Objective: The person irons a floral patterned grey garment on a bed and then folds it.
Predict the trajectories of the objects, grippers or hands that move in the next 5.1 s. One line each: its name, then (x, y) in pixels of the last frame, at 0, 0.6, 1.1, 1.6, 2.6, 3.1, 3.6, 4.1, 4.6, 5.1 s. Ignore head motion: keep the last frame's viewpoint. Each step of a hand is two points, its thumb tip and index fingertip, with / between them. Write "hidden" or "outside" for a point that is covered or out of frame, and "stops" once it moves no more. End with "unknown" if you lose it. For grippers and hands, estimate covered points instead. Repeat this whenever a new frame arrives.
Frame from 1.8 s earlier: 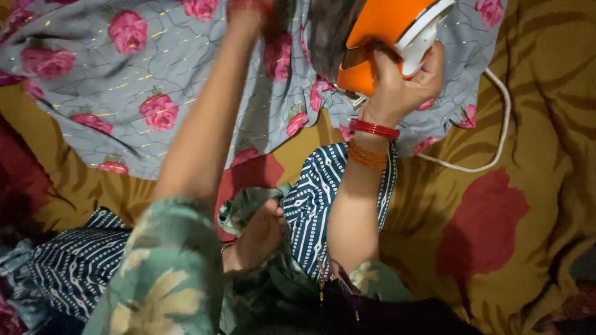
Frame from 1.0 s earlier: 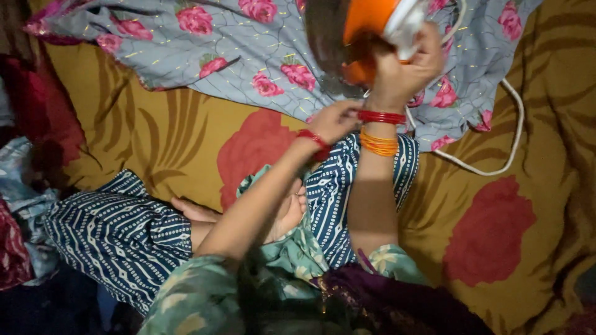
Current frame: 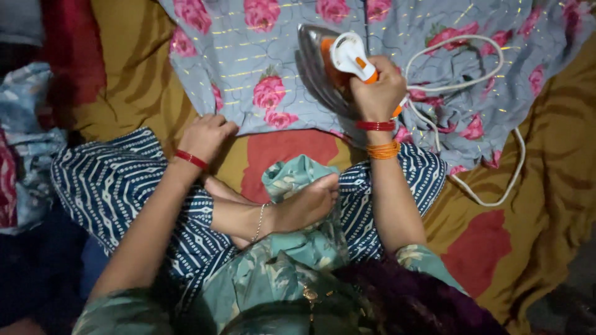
orange and white iron: (343, 73) (302, 116) (301, 53) (266, 128) (221, 133) (196, 94) (212, 128) (215, 111) (204, 131) (216, 128)
grey garment with pink roses: (359, 65) (326, 68) (322, 66) (298, 74) (293, 86) (309, 79) (303, 91) (306, 91) (295, 93) (309, 94)
left hand: (228, 135)/(232, 130) (197, 76)/(165, 55) (164, 74)/(153, 72) (153, 94)/(142, 86) (156, 96)/(141, 86) (170, 106)/(163, 97) (157, 102)/(148, 101) (144, 105)/(133, 110) (137, 93)/(128, 83) (170, 109)/(163, 96)
right hand: (359, 73)/(364, 65) (297, 118)/(306, 94) (290, 39)/(311, 29) (255, 135)/(271, 112) (206, 140)/(224, 119) (179, 97)/(202, 80) (198, 132)/(219, 113) (199, 113)/(221, 98) (188, 139)/(209, 115) (198, 130)/(225, 115)

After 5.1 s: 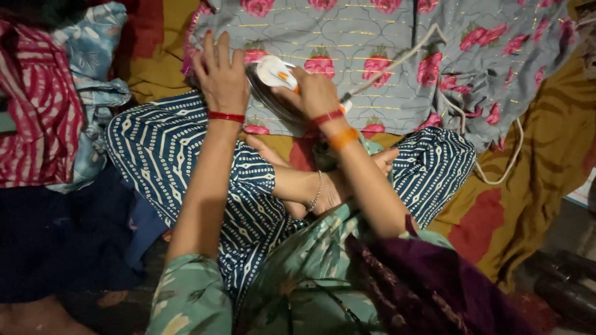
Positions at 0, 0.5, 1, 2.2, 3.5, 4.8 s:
orange and white iron: (287, 90) (311, 59) (344, 94) (389, 65) (391, 52) (331, 101)
left hand: (237, 67)/(236, 52) (263, 83)/(256, 52) (265, 103)/(254, 58) (264, 104)/(257, 57) (274, 121)/(269, 65) (252, 79)/(261, 66)
right hand: (273, 90)/(294, 79) (298, 52)/(322, 46) (332, 90)/(354, 84) (388, 49)/(407, 55) (385, 36)/(405, 34) (319, 103)/(331, 83)

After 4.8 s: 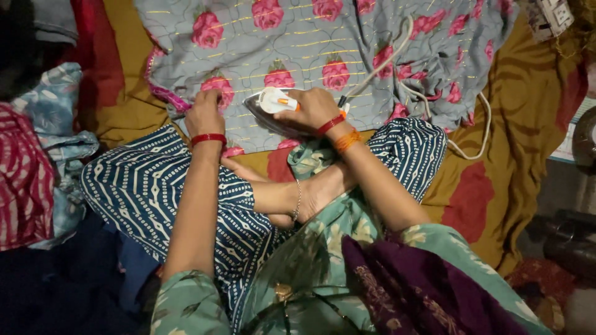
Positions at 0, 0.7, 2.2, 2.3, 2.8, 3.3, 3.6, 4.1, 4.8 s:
orange and white iron: (289, 112) (280, 93) (250, 92) (250, 90) (264, 118) (256, 96) (271, 120) (252, 67) (236, 74)
left hand: (213, 106)/(219, 92) (228, 123)/(212, 93) (198, 102)/(202, 94) (200, 104)/(203, 96) (203, 106)/(202, 97) (201, 107)/(198, 97) (184, 64)/(169, 52) (156, 48)/(142, 47) (140, 33)/(126, 31)
right hand: (276, 116)/(286, 95) (265, 98)/(278, 81) (232, 93)/(249, 78) (231, 94)/(250, 78) (245, 122)/(261, 102) (239, 96)/(259, 83) (254, 118)/(272, 102) (237, 65)/(261, 58) (225, 79)/(242, 63)

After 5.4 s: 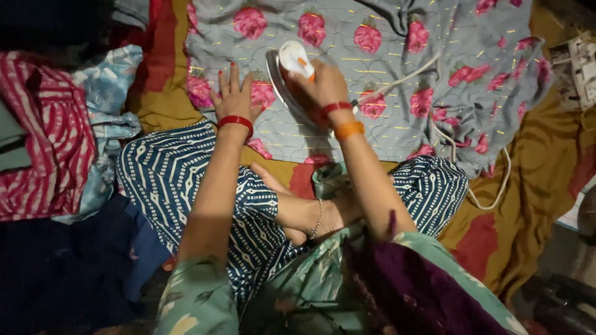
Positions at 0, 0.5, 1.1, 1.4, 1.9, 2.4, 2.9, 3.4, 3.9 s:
orange and white iron: (301, 86) (318, 136) (316, 110) (308, 110) (320, 84) (340, 93) (350, 91) (348, 85) (347, 101)
grey garment with pink roses: (365, 79) (365, 79) (365, 79) (365, 79) (365, 79) (365, 79) (365, 79) (393, 91) (415, 91)
left hand: (262, 110)/(250, 74) (235, 114)/(239, 99) (308, 112)/(297, 102) (323, 101)/(299, 86) (326, 83)/(313, 62) (344, 95)/(336, 80) (355, 88)/(350, 71) (352, 84)/(346, 68) (356, 95)/(346, 81)
right hand: (291, 76)/(309, 70) (312, 145)/(319, 126) (311, 95)/(310, 95) (354, 110)/(356, 106) (376, 84)/(381, 73) (388, 46)/(393, 46) (390, 48)/(400, 42) (399, 40)/(406, 39) (388, 66)/(400, 62)

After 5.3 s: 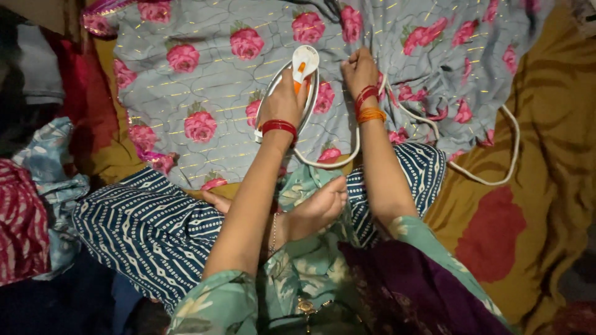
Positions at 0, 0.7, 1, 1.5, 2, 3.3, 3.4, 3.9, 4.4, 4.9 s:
orange and white iron: (292, 93) (295, 115) (298, 105) (300, 116) (302, 117) (307, 100) (311, 90) (314, 90) (309, 70) (329, 105)
left hand: (306, 83)/(291, 75) (312, 106)/(297, 94) (314, 95)/(299, 86) (316, 104)/(301, 92) (318, 108)/(302, 97) (322, 90)/(306, 80) (325, 80)/(309, 70) (333, 163)/(333, 158) (345, 149)/(344, 146) (255, 124)/(244, 106)
right hand: (345, 63)/(354, 60) (338, 90)/(347, 86) (342, 103)/(358, 90) (348, 90)/(356, 87) (348, 110)/(364, 99) (329, 81)/(338, 86) (330, 75)/(333, 82) (316, 68)/(323, 66) (303, 47)/(309, 48) (324, 102)/(335, 88)

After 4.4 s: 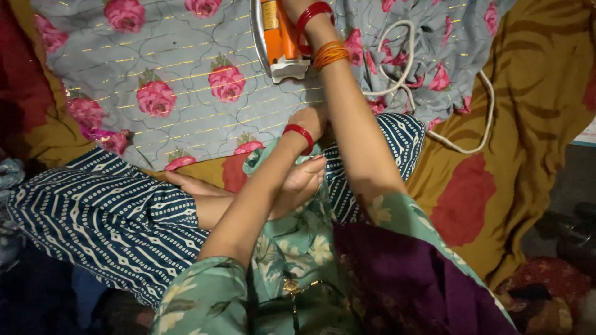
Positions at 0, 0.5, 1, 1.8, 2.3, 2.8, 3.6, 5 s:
orange and white iron: (281, 33) (305, 72) (295, 55) (269, 56) (259, 14) (239, 56) (221, 82) (188, 51)
left hand: (324, 121)/(322, 118) (222, 95)/(207, 73) (220, 97)/(197, 70) (222, 98)/(198, 70) (222, 98)/(199, 71) (223, 97)/(198, 72) (178, 93)/(153, 70) (180, 96)/(154, 72)
right hand: (273, 4)/(281, 5) (299, 68)/(311, 52) (291, 46)/(306, 32) (258, 51)/(281, 37) outside (225, 52)/(251, 42) (206, 78)/(228, 61) (173, 47)/(200, 33)

